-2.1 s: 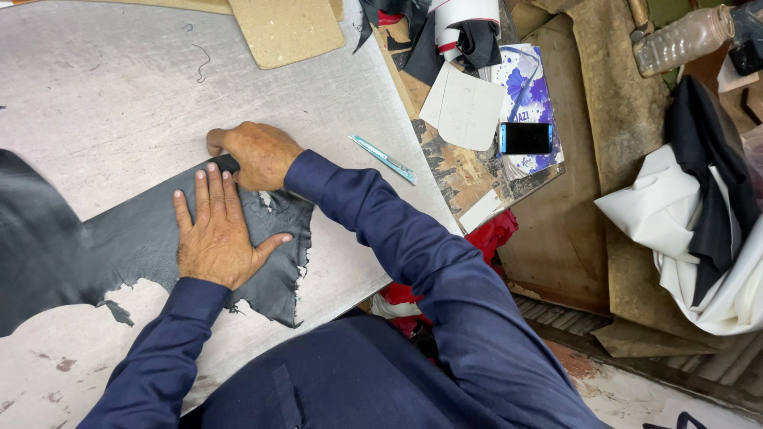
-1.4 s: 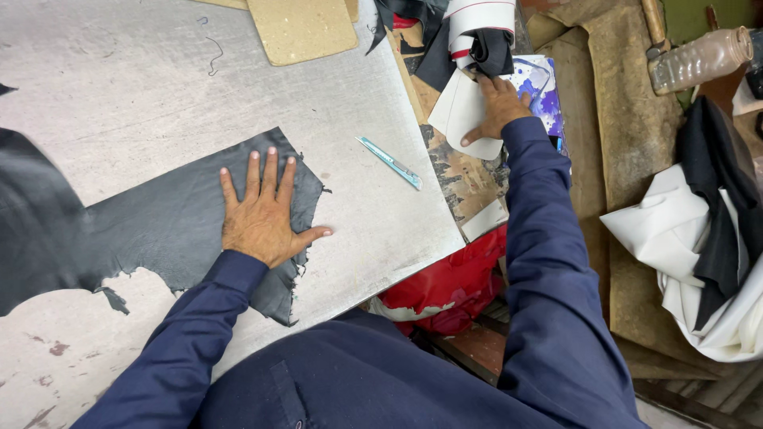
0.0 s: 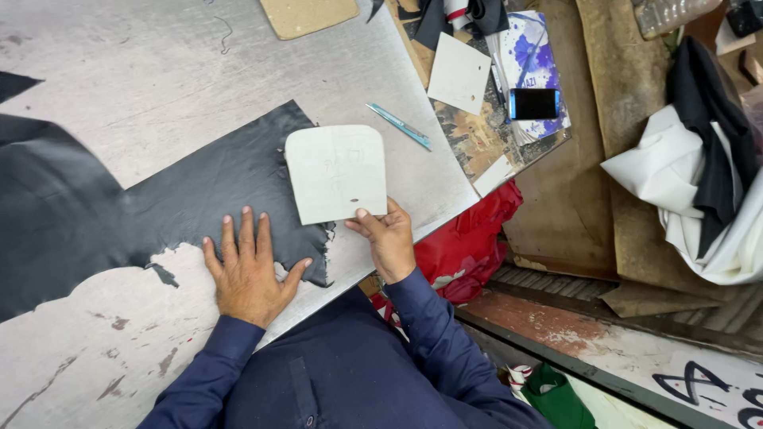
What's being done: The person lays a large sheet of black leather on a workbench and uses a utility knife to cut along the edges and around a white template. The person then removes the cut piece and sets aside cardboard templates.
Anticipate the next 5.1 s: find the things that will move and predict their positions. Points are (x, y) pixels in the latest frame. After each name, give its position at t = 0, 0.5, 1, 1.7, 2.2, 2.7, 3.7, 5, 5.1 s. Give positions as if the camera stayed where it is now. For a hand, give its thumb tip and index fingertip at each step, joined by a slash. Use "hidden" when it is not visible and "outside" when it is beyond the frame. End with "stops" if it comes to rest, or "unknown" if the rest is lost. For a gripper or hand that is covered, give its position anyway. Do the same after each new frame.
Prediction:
large black leather sheet: (95, 220) (5, 226) stops
white rounded template: (336, 173) (319, 127) (226, 186) stops
teal utility knife: (399, 125) (399, 125) (399, 125) (399, 125) (399, 125) (399, 125) (399, 125) (408, 104) (383, 85)
left hand: (307, 261)/(263, 218) (264, 263)/(256, 258) (239, 251)/(227, 238) (235, 253)/(228, 240) (236, 253)/(231, 243) (235, 253)/(230, 240) (235, 250)/(229, 239) (277, 215)/(267, 180) (273, 216)/(269, 179)
right hand: (362, 210)/(363, 194) (355, 167)/(357, 147) (289, 206)/(296, 167) (288, 217)/(285, 189) (293, 210)/(288, 195) (293, 209)/(290, 195) (291, 208)/(286, 193) (402, 113)/(398, 92) (380, 88)/(371, 77)

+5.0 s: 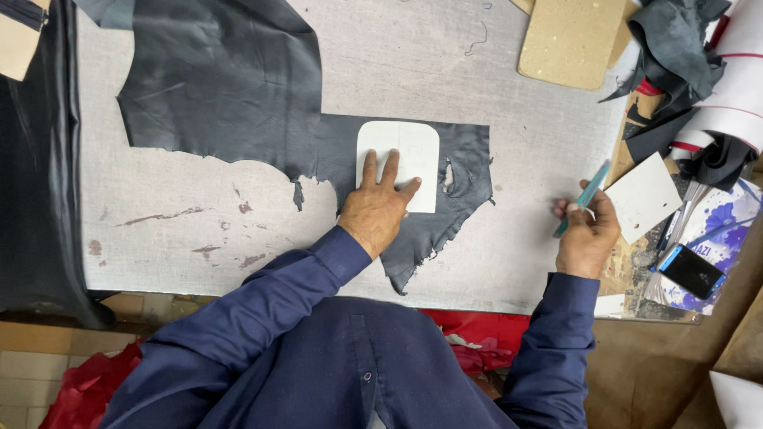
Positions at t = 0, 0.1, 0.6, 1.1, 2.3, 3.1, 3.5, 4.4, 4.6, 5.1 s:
teal utility knife: (583, 198) (579, 171) (389, 114) (442, 123) (445, 152) (437, 255) (390, 246) (361, 157) (358, 168) (359, 211)
left hand: (405, 210)/(418, 178) (400, 209)/(420, 177) (393, 211)/(429, 177) (387, 209)/(428, 179) (398, 212)/(429, 149) (399, 214)/(429, 148) (414, 142)/(418, 134) (392, 139)/(436, 139) stops
right hand: (571, 201)/(583, 182) (575, 172)/(575, 157) (398, 123)/(379, 115) (457, 130)/(446, 124) (443, 160)/(442, 136) (431, 262)/(437, 240) (396, 260)/(393, 235) (357, 155)/(366, 130) (358, 169)/(365, 143) (357, 220)/(362, 194)

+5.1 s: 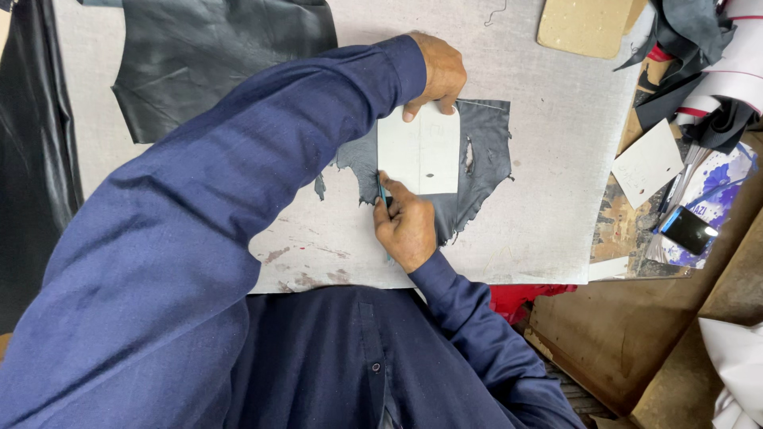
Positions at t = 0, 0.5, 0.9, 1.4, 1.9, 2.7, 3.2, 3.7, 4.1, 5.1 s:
large black leather sheet: (209, 54) (209, 54) (209, 54) (209, 54) (209, 54) (209, 54) (209, 54) (209, 54) (209, 54) (227, 41)
white rounded template: (418, 149) (419, 148) (422, 146) (418, 148) (417, 145) (444, 181) (510, 52) (443, 17) (452, 14) (452, 14)
teal utility knife: (384, 194) (429, 231) (412, 210) (475, 201) (478, 250) (570, 163) (576, 154) (582, 151) (567, 167) (734, 100)
rectangular black leather piece: hidden hidden hidden hidden hidden (430, 199) (464, 105) (495, 18) (504, 13) (504, 13)
ragged black leather scrap: hidden hidden hidden hidden (479, 167) (475, 153) (470, 167) (476, 154) (472, 157) (672, 58)
left hand: (407, 112)/(446, 113) (435, 120)/(423, 109) (386, 171)/(429, 113) (385, 172)/(428, 116) (394, 155)/(416, 86) (426, 181)/(461, 166) (503, 28)/(509, 21) (425, 13)/outside (458, 138)/(471, 95) (359, 173)/(359, 153)
right hand: (380, 203)/(382, 175) (431, 230)/(417, 216) (409, 201)/(391, 195) (469, 208)/(449, 193) (424, 238)/(444, 209) (488, 152)/(513, 138) (486, 153)/(508, 138) (481, 157)/(510, 135) (493, 161)/(505, 142) (655, 84)/(673, 72)

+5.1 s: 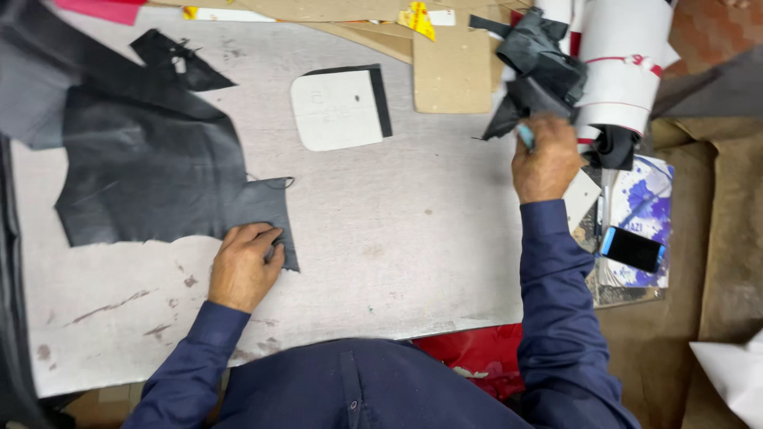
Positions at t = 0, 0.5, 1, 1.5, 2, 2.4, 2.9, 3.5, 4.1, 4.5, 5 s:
large black leather sheet: (149, 161) (147, 159) (148, 161) (226, 185) (210, 179) (331, 281) (304, 150) (285, 198) (292, 222) (296, 225) (286, 241)
teal utility knife: (526, 136) (461, 192) stops
left hand: (279, 246)/(278, 229) (146, 217)/(70, 196) (138, 213)/(136, 204) (320, 291)/(312, 295) (214, 234)/(235, 213) (119, 171)/(107, 153) outside (38, 297)/outside (87, 344)/(75, 339) (126, 256)/(56, 255) (95, 253)/(77, 260)
right hand: (519, 129)/(526, 118) (300, 228)/(316, 180) (285, 199)/(277, 183) (417, 243)/(418, 236) (390, 270)/(393, 254) (596, 310)/(583, 298) (612, 178)/(606, 167) (484, 225)/(498, 210) (512, 237)/(514, 241) (504, 239)/(512, 248) (503, 250)/(512, 251)

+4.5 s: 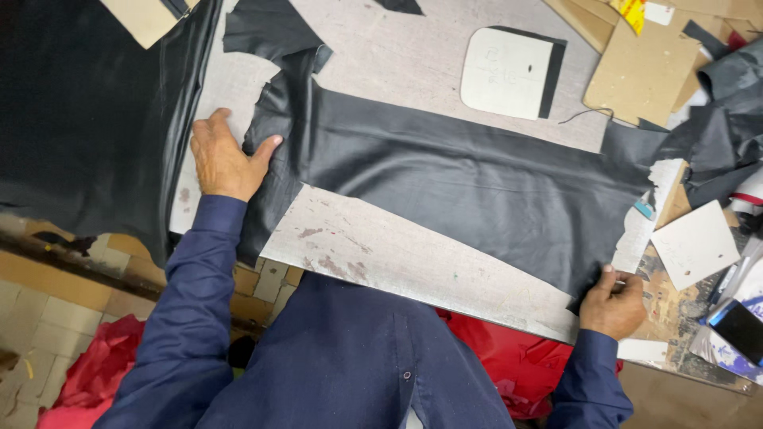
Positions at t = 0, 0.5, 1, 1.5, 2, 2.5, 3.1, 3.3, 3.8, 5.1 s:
large black leather sheet: (435, 169) (418, 181) (405, 175) (404, 171) (397, 180) (406, 165) (432, 171) stops
white rounded template: (507, 74) (507, 74) (507, 74) (507, 74) (507, 74) (494, 77) (660, 170) outside (728, 230) (728, 230)
rectangular black leather piece: (552, 79) (552, 79) (552, 79) (552, 79) (552, 79) (515, 36) (660, 157) outside (709, 237) (709, 237)
left hand: (270, 140)/(220, 116) (242, 128)/(224, 129) (241, 150)/(213, 139) (299, 125)/(256, 83) (259, 122)/(235, 106) (365, 190)/(357, 162) (405, 233)/(408, 182) (406, 231)/(411, 179) (411, 170)/(400, 109) (406, 156)/(380, 94)
right hand: (608, 268)/(611, 280) (603, 278)/(612, 283) (383, 191)/(444, 147) (407, 207)/(466, 157) (499, 126)/(573, 107) (501, 72)/(547, 30) (705, 198)/(719, 183) (719, 260)/(754, 243) (490, 214)/(544, 171) outside

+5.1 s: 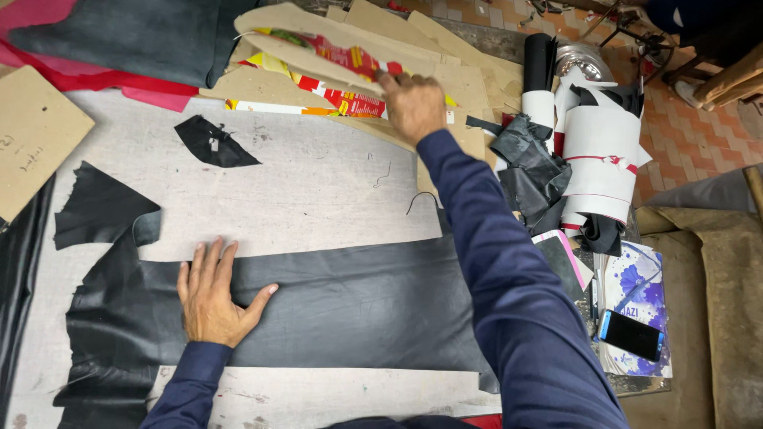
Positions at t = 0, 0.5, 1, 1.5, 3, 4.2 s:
curved brown and red printed cardboard templates: (340, 54) (271, 189) (267, 180) (260, 183) (229, 208) (280, 228)
wide brown cardboard template: (411, 57) (411, 57) (355, 50) (279, 107) (307, 127) (305, 116)
red printed cardboard template with white back: (346, 100) (346, 100) (346, 100) (346, 100) (304, 179) (310, 147)
long tapered brown cardboard template: (262, 91) (262, 91) (262, 91) (262, 91) (336, 79) (301, 192)
left hand: (278, 287)/(235, 241) (277, 226)/(266, 213) (283, 230)/(287, 219) (285, 227)/(289, 217) (279, 221)/(285, 214) (273, 219)/(279, 214)
right hand: (383, 92)/(380, 71) (345, 188)/(336, 137) (387, 103)/(408, 30) (379, 148)/(367, 139) (373, 124)/(378, 69) (388, 83)/(409, 43)

